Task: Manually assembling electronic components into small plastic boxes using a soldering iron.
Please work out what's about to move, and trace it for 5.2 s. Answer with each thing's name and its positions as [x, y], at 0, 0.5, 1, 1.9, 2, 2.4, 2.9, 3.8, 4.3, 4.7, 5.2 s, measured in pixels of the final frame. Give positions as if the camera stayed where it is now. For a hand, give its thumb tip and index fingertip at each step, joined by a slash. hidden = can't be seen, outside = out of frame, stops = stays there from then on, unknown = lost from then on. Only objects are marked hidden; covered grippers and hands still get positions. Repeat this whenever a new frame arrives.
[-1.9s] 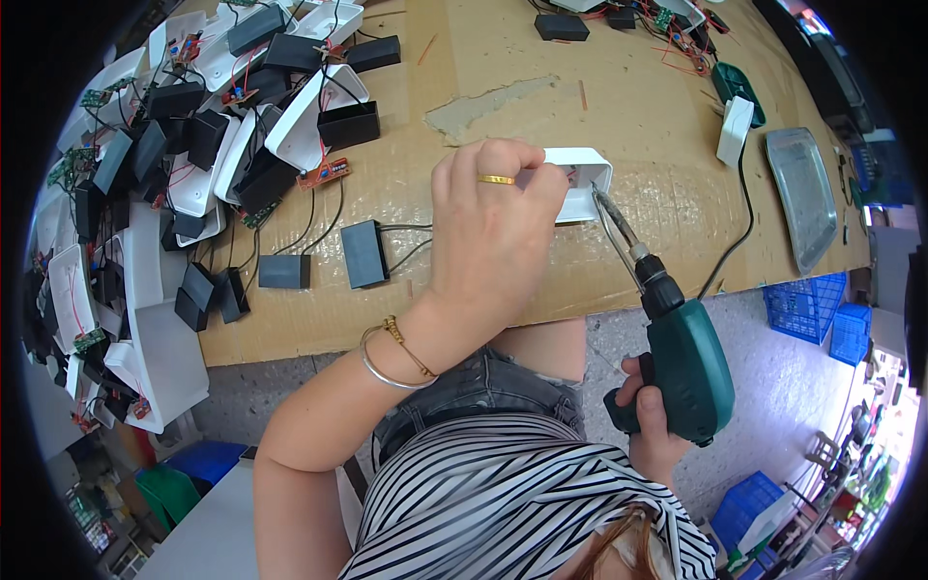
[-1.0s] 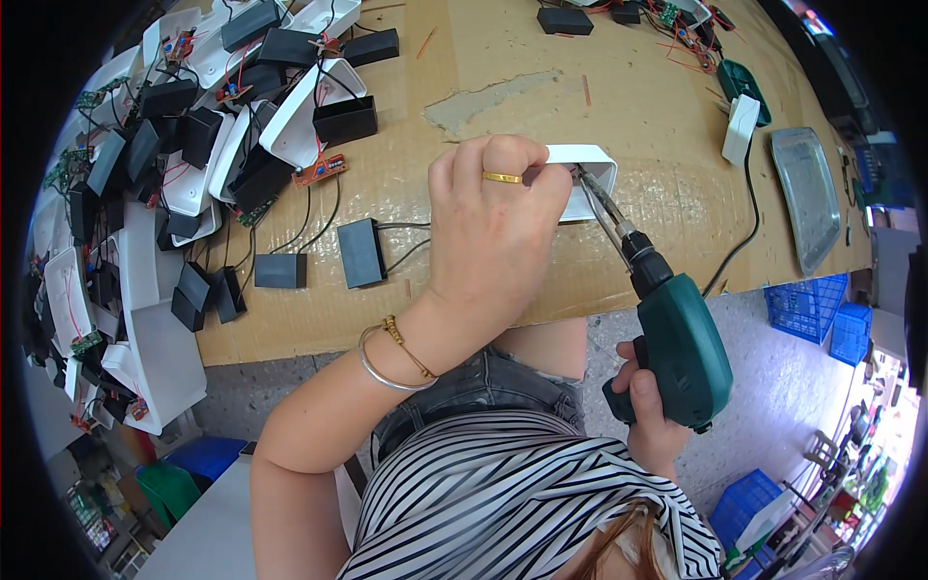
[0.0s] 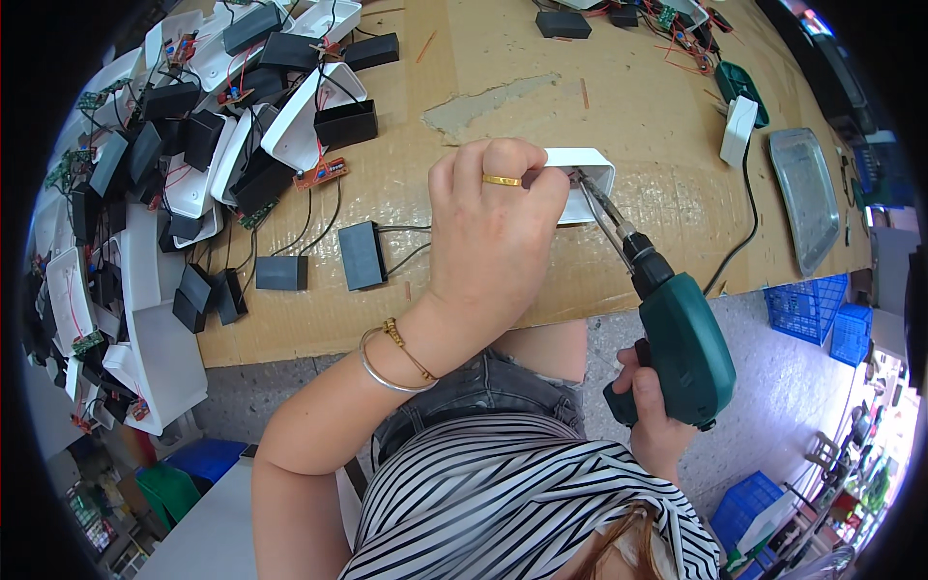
green soldering gun: [683, 342] [706, 386] [702, 381] [729, 213] [727, 207] [714, 210] [720, 218] [728, 212] [725, 226] stops
white plastic box: [564, 184] [565, 183] [564, 186] hidden hidden outside outside stops
white plastic box: hidden hidden hidden outside outside outside outside [525, 163] [500, 120] stops
right hand: [638, 372]/[646, 339] [662, 409]/[676, 358] [659, 407]/[668, 359] [729, 241]/[684, 220] [723, 232]/[686, 212] [728, 240]/[678, 218] [732, 254]/[676, 225] [729, 241]/[683, 209] [732, 259]/[682, 224] [731, 255]/[678, 223] [731, 250]/[681, 220]

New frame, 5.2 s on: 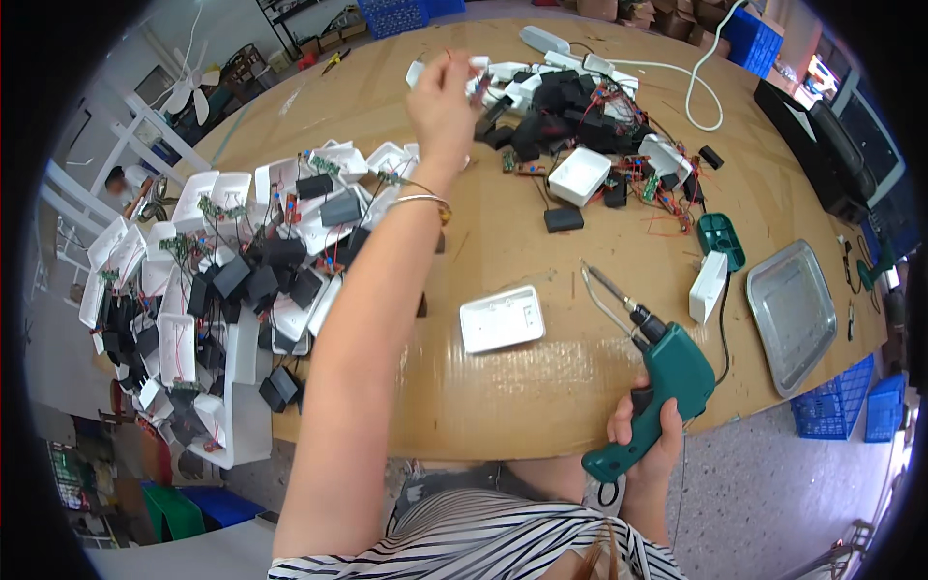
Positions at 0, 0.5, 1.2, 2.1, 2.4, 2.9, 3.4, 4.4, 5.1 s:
green soldering gun: [676, 374] [679, 369] [687, 397] [618, 467] [616, 460] [616, 458] [617, 456] [617, 453] [624, 470]
white plastic box: [502, 320] [502, 320] [519, 334] [533, 338] stops
black module with wired circuit board: [496, 110] [459, 196] [404, 352] [412, 351] stops
left hand: [456, 60]/[466, 66] [483, 299]/[482, 295] [507, 356]/[495, 351] [517, 358]/[511, 356] stops
right hand: [676, 397]/[638, 377] [676, 391]/[642, 369] [683, 423]/[651, 391] [581, 489]/[595, 452] [578, 480]/[591, 447] [581, 478]/[594, 448] [580, 478]/[594, 448] [574, 476]/[584, 462] [584, 494]/[606, 456]

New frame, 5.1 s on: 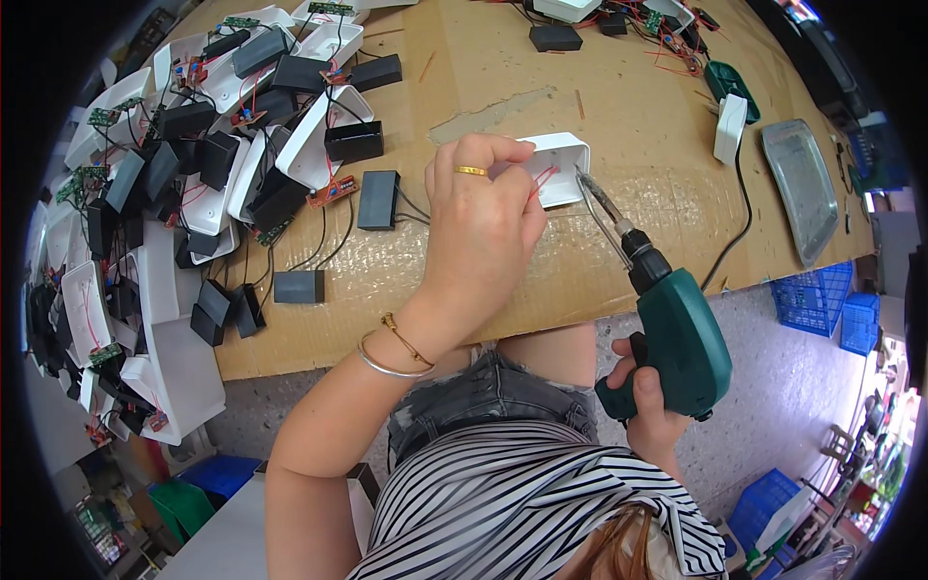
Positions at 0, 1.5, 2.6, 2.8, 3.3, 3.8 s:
green soldering gun: [680, 336] [668, 318] [685, 336] [686, 336] [687, 340] [680, 330]
right hand: [640, 371]/[649, 320] [627, 353]/[636, 309] [643, 369]/[652, 315] [645, 369]/[654, 317] [646, 372]/[655, 320] [636, 362]/[646, 311]

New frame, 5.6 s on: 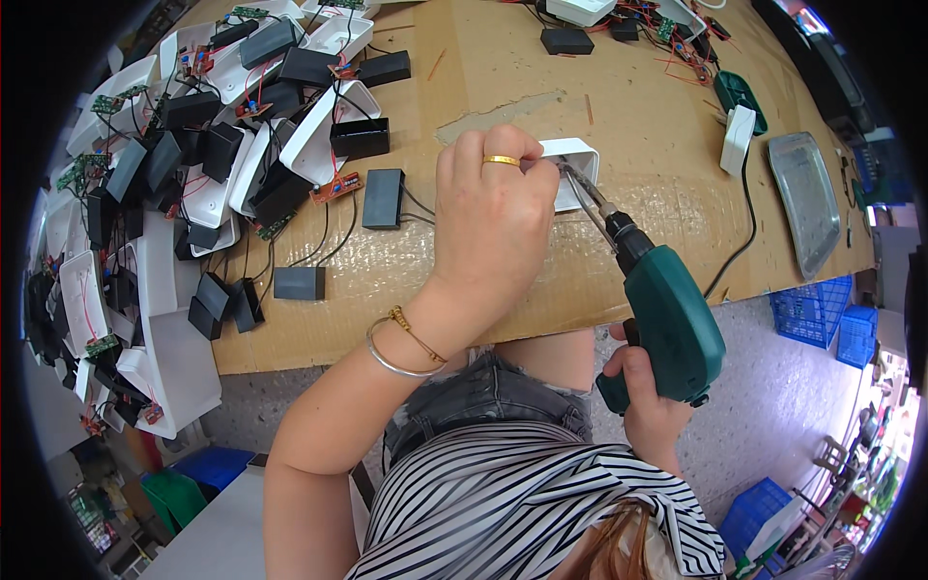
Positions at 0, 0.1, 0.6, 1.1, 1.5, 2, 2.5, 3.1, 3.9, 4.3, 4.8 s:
green soldering gun: [671, 319] [669, 321] [699, 363] [700, 351] [733, 297] [724, 241] [734, 241] [737, 236] stops
white plastic box: hidden [551, 176] [551, 174] [552, 173] [504, 135] hidden outside stops
black module with wired circuit board: [383, 199] [383, 199] [383, 199] [383, 199] [361, 213] hidden hidden hidden hidden hidden hidden
white plastic box: [580, 9] [580, 9] [580, 9] [580, 9] [580, 9] [580, 9] [587, 10] [487, 135] [552, 212] stops
black module with wired circuit board: [567, 41] [567, 41] [567, 41] [567, 41] [567, 41] [567, 41] [567, 41] [567, 41] [541, 51] [466, 133] [434, 154]
right hand: [629, 351]/[637, 314] [626, 354]/[637, 313] [656, 393]/[669, 331] [662, 379]/[675, 323] [710, 321]/[692, 287] [720, 268]/[687, 242] [741, 273]/[696, 242] [739, 265]/[699, 235] stops

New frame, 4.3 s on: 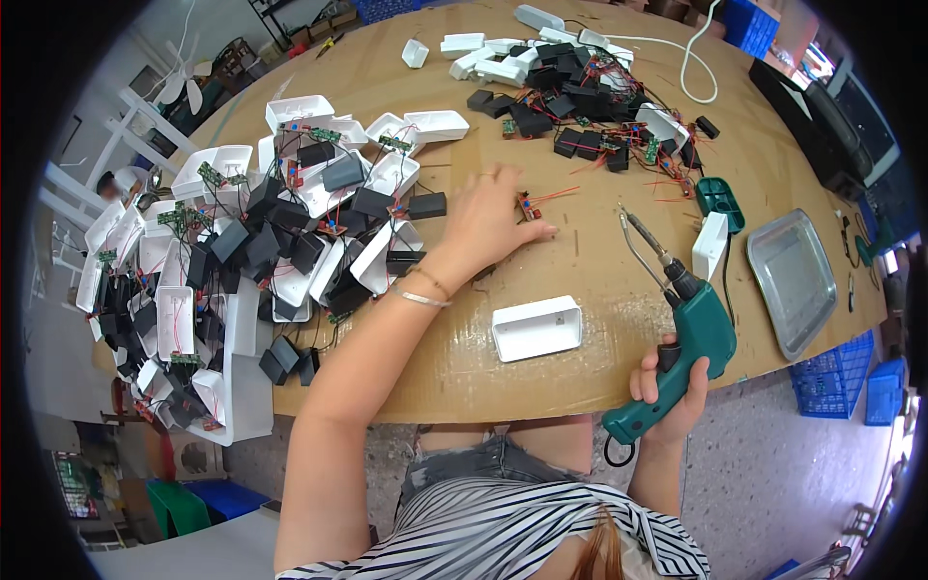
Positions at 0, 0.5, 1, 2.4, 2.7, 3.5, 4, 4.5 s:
green soldering gun: [702, 331] [701, 334] [700, 331] [688, 437] [659, 454] [651, 443] stops
white plastic box: [536, 329] [536, 329] [536, 329] [553, 328] stops
black module with wired circuit board: [486, 264] [461, 280] [435, 302] [426, 400] stops
left hand: [540, 223]/[513, 182] [507, 194]/[498, 197] [508, 243]/[500, 233] [541, 352]/[535, 345] stops
right hand: [708, 358]/[667, 334] [705, 357]/[666, 337] [704, 350]/[667, 330] [662, 471]/[652, 423] [627, 480]/[635, 437] [618, 470]/[628, 435] [619, 465]/[630, 439] [626, 467]/[635, 436]

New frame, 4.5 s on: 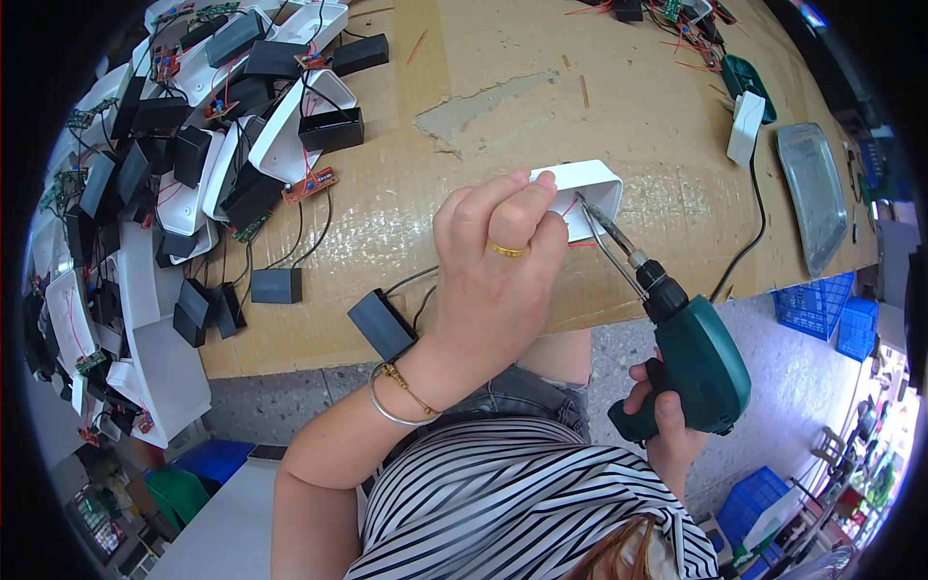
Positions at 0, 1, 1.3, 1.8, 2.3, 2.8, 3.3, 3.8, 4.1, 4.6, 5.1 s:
green soldering gun: [699, 361] [697, 360] [697, 356] [710, 383] [699, 368] [695, 363] [697, 359] [695, 360] [707, 389] [717, 391] [715, 392]
right hand: [666, 398]/[665, 350] [664, 395]/[664, 347] [658, 391]/[655, 357] [676, 419]/[677, 356] [666, 402]/[666, 346] [662, 399]/[664, 342] [663, 394]/[661, 350] [661, 397]/[660, 345] [672, 427]/[670, 359] [684, 426]/[677, 364] [683, 427]/[678, 365]

